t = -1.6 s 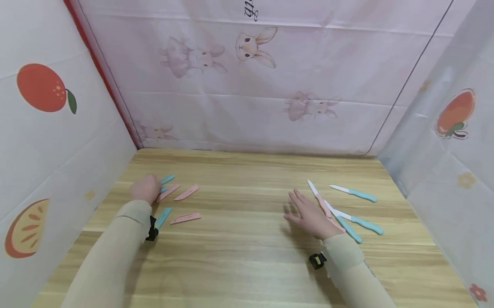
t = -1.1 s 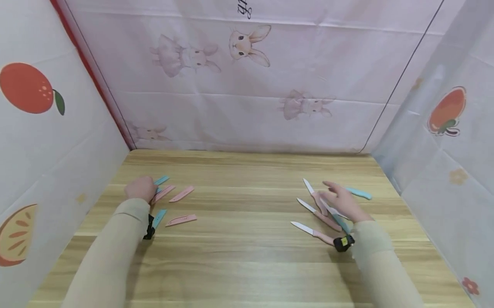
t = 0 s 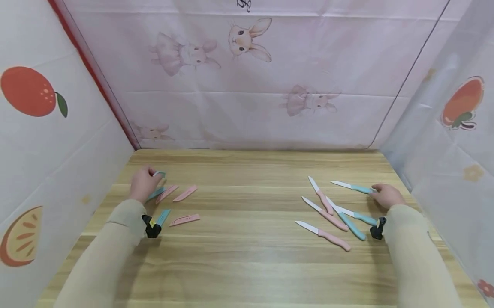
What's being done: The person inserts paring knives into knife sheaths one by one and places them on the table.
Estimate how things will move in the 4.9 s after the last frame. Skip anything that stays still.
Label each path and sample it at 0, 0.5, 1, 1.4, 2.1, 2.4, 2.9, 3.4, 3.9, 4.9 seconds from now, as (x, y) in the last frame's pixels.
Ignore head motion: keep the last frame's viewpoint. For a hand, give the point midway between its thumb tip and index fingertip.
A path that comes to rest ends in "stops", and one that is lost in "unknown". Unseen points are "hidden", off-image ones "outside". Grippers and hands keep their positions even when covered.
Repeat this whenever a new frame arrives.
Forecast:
blue knife sheath: (157, 175) (181, 196) (215, 209) (230, 210) (241, 207) (242, 207) (244, 206) (244, 208) (241, 211) (242, 214)
blue paring knife: (356, 187) (358, 188) (383, 175) (332, 193) (297, 204) (292, 205) (290, 204) (287, 207) (284, 213) (280, 216)
left hand: (155, 175) (178, 190) (212, 207) (226, 206) (238, 203) (238, 202) (239, 201) (239, 203) (239, 206) (242, 209)
right hand: (366, 189) (368, 196) (391, 173) (343, 191) (306, 199) (303, 201) (301, 201) (295, 202) (294, 209) (289, 214)

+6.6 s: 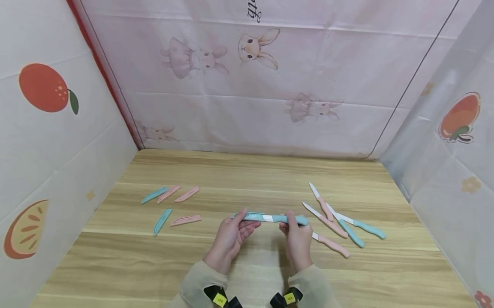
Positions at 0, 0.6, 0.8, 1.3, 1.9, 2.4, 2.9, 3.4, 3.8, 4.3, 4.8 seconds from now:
blue knife sheath: (249, 216) (249, 217) (250, 218) (252, 219) (251, 206) (249, 183) (251, 188) stops
blue paring knife: (276, 218) (275, 219) (274, 219) (274, 220) (271, 207) (269, 184) (266, 189) stops
right hand: (285, 216) (283, 216) (283, 216) (282, 217) (293, 202) (292, 187) (283, 193) (283, 196) (282, 196) (295, 191) (338, 189)

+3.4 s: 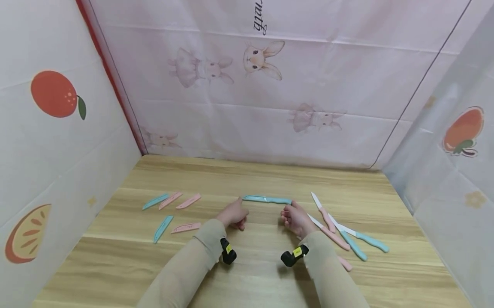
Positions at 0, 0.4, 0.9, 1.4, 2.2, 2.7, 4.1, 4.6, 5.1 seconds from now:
blue knife sheath: (156, 201) (156, 201) (156, 201) (158, 200) (140, 194) (169, 189) (247, 220) stops
blue paring knife: (347, 237) (347, 237) (347, 237) (347, 237) (347, 237) (348, 236) (303, 224) (297, 225) (288, 227)
left hand: (240, 203) (234, 201) (160, 187) (151, 202) (135, 198) (162, 189) (242, 215) (245, 217) (245, 218)
right hand: (285, 205) (284, 205) (298, 200) (341, 199) (356, 233) (354, 253) (315, 215) (305, 220) (296, 222)

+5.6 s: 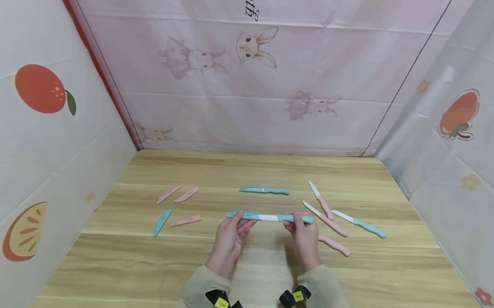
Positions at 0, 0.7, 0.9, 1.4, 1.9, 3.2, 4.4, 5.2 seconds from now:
blue paring knife: (282, 218) (279, 217) (279, 218) (278, 216) (278, 215) (275, 215) stops

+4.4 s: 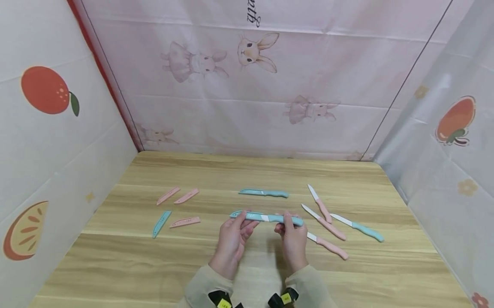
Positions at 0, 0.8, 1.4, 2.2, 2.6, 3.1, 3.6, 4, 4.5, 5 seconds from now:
blue knife sheath: (248, 216) (249, 216) (248, 211) (248, 188) (250, 198) stops
blue paring knife: (272, 218) (271, 219) (270, 213) (267, 192) (265, 201) stops
left hand: (244, 210) (246, 212) (244, 206) (230, 188) (235, 194) (234, 199) (236, 199) (237, 198) (230, 196) (164, 193)
right hand: (282, 215) (280, 216) (285, 210) (291, 196) (284, 202) (281, 202) (282, 201) (279, 203) (287, 202) (301, 200)

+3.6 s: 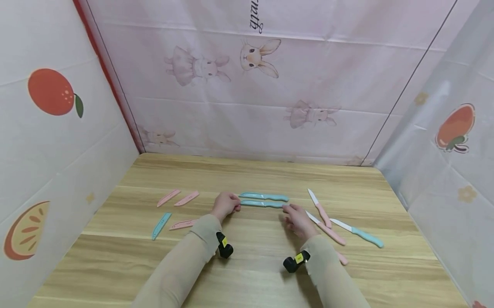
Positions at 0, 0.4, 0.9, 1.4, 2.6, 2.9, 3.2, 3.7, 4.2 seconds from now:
blue knife sheath: (161, 226) (161, 226) (161, 226) (161, 226) (162, 224) (155, 217) (165, 213) (185, 213) (198, 209)
blue paring knife: (356, 231) (356, 231) (356, 231) (356, 231) (356, 231) (357, 230) (357, 230) (364, 223) (365, 214)
left hand: (236, 202) (238, 201) (231, 198) (165, 195) (158, 228) (154, 223) (163, 215) (181, 215) (194, 209)
right hand: (282, 204) (279, 206) (288, 205) (301, 203) (362, 214) (365, 230) (367, 242) (372, 232) (379, 208)

